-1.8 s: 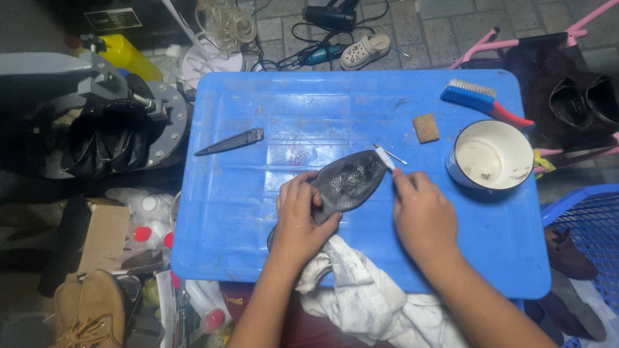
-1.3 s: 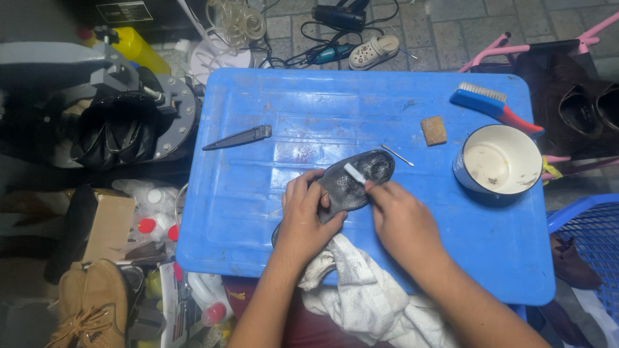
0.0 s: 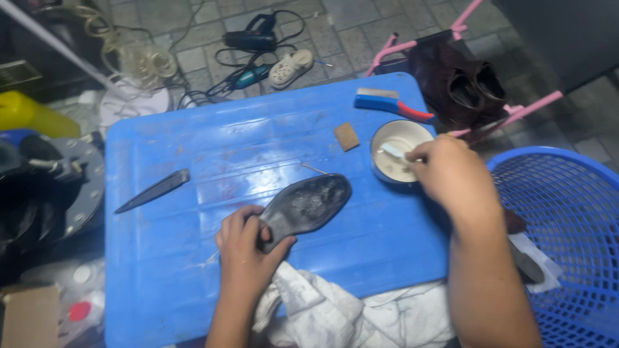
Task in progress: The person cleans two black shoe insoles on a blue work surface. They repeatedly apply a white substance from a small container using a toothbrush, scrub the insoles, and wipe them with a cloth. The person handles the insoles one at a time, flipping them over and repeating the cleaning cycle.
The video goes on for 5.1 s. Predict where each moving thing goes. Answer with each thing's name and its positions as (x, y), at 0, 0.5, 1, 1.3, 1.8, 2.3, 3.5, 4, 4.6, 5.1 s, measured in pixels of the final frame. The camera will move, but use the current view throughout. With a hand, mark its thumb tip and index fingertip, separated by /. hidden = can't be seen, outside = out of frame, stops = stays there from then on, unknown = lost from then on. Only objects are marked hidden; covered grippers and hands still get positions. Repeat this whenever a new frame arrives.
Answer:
black shoe insole: (290, 213) (285, 207) (284, 209) (283, 203) (283, 210) (285, 206) (279, 205) (281, 204) (269, 204) (262, 209)
white toothbrush: (407, 159) (372, 170) (295, 204) (282, 211) (299, 198) (326, 202) (324, 191) (411, 149) (378, 151) (297, 201)
left hand: (293, 242)/(266, 236) (288, 236)/(265, 235) (293, 235)/(265, 238) (292, 235)/(265, 236) (293, 235)/(264, 236) (292, 235)/(263, 238) (288, 235)/(260, 239) (289, 234)/(259, 233) (279, 230)/(251, 225) (274, 232)/(245, 222)
right hand: (416, 168)/(413, 156) (383, 187)/(377, 168) (311, 213)/(301, 200) (300, 217)/(291, 205) (310, 213)/(305, 204) (331, 213)/(324, 202) (334, 201)/(330, 194) (421, 159)/(415, 149) (388, 166)/(381, 149) (310, 207)/(300, 196)

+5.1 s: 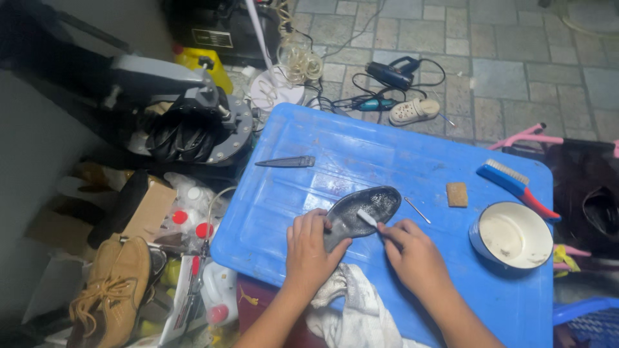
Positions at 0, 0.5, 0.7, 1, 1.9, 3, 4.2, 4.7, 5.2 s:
black shoe insole: (348, 218) (347, 219) (346, 218) (344, 219) (346, 217) (346, 213) (347, 213) (342, 206) (340, 206)
white toothbrush: (379, 227) (412, 216) (388, 226) (372, 223) (378, 203) (364, 238) (543, 224) (365, 228) (386, 215)
left hand: (349, 243)/(330, 222) (346, 244)/(327, 230) (345, 244)/(325, 231) (345, 244)/(325, 233) (345, 242)/(326, 229) (346, 242)/(325, 235) (342, 239)/(322, 231) (337, 232)/(323, 224) (337, 232)/(323, 228)
right hand: (389, 238)/(384, 224) (413, 230)/(409, 219) (397, 236)/(392, 223) (383, 231)/(378, 220) (381, 219)/(376, 205) (373, 250)/(368, 238) (537, 239)/(550, 218) (372, 237)/(371, 225) (382, 237)/(382, 220)

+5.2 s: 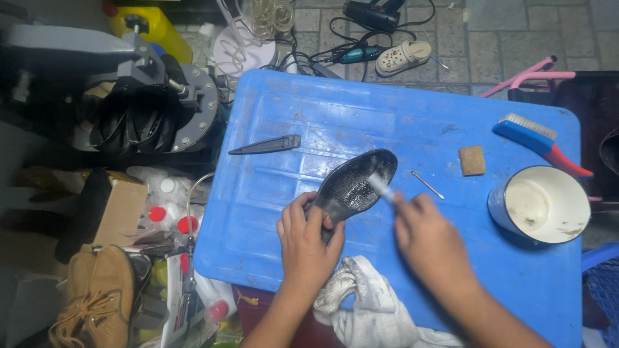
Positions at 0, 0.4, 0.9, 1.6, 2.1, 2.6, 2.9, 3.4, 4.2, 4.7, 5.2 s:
white toothbrush: (394, 197) (370, 213) (397, 178) (397, 176) (371, 198) (358, 193) (348, 195) (363, 189) (377, 210) (387, 204) (391, 188)
right hand: (393, 223)/(389, 203) (382, 227)/(378, 207) (397, 202)/(397, 183) (403, 185)/(403, 174) (383, 208)/(381, 193) (363, 208)/(359, 191) (359, 209)/(353, 189) (368, 208)/(365, 193) (382, 220)/(382, 209) (389, 220)/(389, 212) (394, 202)/(394, 195)

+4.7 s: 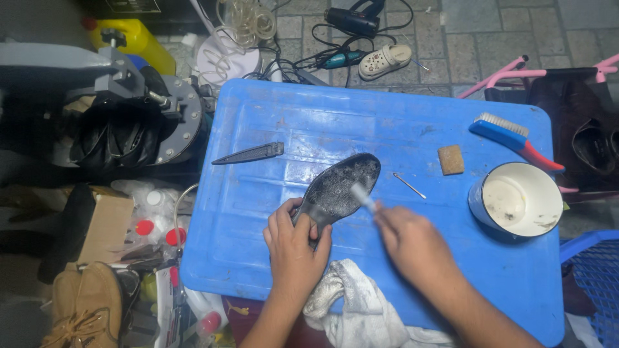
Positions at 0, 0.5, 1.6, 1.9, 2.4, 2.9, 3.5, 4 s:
black shoe insole: (327, 199) (326, 198) (317, 197) (314, 205) (324, 196) (315, 223) (312, 216) (317, 221)
white toothbrush: (372, 206) (375, 191) (410, 190) stops
stained white cloth: (356, 308) (356, 308) (356, 308) (359, 297) (380, 263) (362, 293) (356, 308) (365, 299)
left hand: (328, 229)/(313, 236) (328, 230)/(312, 237) (306, 229)/(289, 221) (328, 279)/(319, 261) (329, 216)/(317, 187) (303, 257)/(293, 218) (309, 250)/(289, 231) (309, 251)/(282, 242)
right hand: (375, 222)/(375, 213) (379, 204)/(379, 197) (351, 257)/(352, 222) (370, 247)/(367, 239) (406, 222)/(383, 210) (340, 215)/(349, 178) (329, 270)/(316, 239) (348, 249)/(349, 211)

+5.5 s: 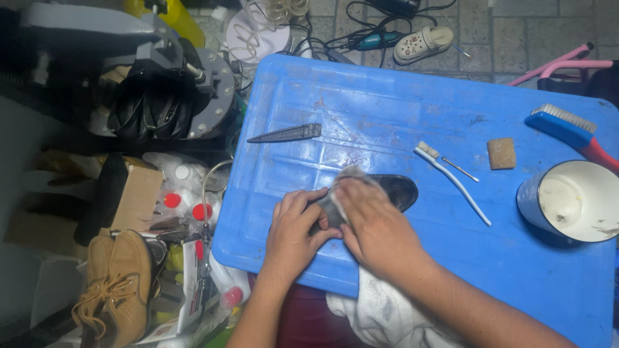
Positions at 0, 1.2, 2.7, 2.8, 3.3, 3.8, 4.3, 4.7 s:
black shoe insole: (331, 208) (340, 201) (344, 182) (352, 189) (364, 195) (377, 184) (387, 192) (384, 189)
white toothbrush: (455, 182) (455, 182) (468, 181) (455, 183) (442, 179) outside (588, 214) outside
stained white cloth: (385, 293) (411, 298) (434, 307) stops
left hand: (340, 236)/(319, 226) (329, 222)/(302, 197) (302, 184)/(283, 167) (313, 196)/(301, 188) (303, 204)/(311, 189) (387, 241)/(378, 192) (351, 203)/(352, 202) (371, 226)/(370, 204)
right hand: (343, 225)/(343, 185) (429, 250)/(424, 230) (466, 188)/(474, 183) (457, 190)/(463, 187) (443, 183)/(444, 184) outside (594, 225)/(596, 215) (617, 222)/outside

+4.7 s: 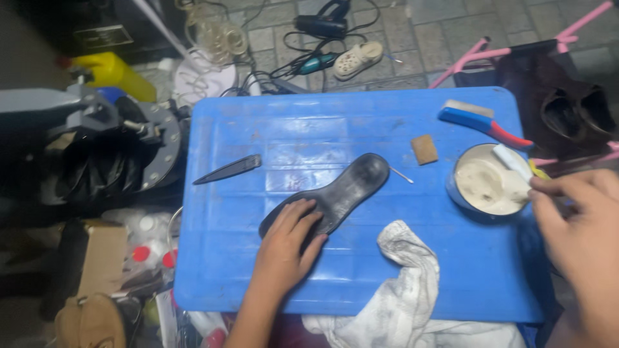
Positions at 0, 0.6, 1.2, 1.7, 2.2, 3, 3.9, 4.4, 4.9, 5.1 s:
white toothbrush: (531, 180) (376, 189) (379, 193) (380, 193) (369, 189) (382, 167) (376, 199) (380, 173) (331, 212) (347, 200)
left hand: (323, 235)/(317, 215) (325, 235)/(314, 219) (334, 239)/(313, 220) (333, 234)/(311, 223) (332, 234)/(312, 222) (330, 234)/(310, 221) stops
right hand: (524, 193)/(529, 183) (384, 203)/(381, 195) (388, 208)/(387, 203) (387, 207)/(384, 199) (378, 206)/(376, 198) (387, 180)/(384, 173) (384, 217)/(381, 208) (388, 191)/(385, 182) (340, 227)/(334, 215) (361, 212)/(357, 201)

